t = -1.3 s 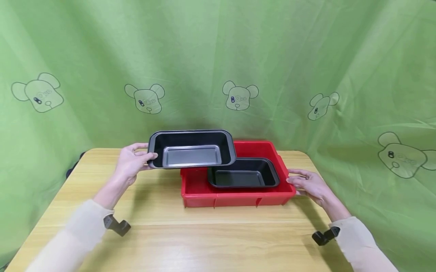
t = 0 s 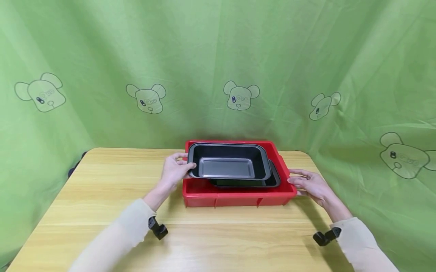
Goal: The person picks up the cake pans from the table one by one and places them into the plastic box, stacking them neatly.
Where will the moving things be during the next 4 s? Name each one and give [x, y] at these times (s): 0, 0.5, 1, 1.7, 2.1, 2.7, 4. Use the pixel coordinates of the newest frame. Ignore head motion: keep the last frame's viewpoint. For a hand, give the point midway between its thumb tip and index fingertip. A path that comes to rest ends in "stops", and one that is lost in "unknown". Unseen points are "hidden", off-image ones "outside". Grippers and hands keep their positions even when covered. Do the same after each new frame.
black rectangular cake pan: [229, 162] [239, 164] [243, 167] [243, 169] [243, 170] stops
left hand: [204, 160] [214, 162] [221, 164] [223, 166] [223, 166] [223, 169] [216, 170]

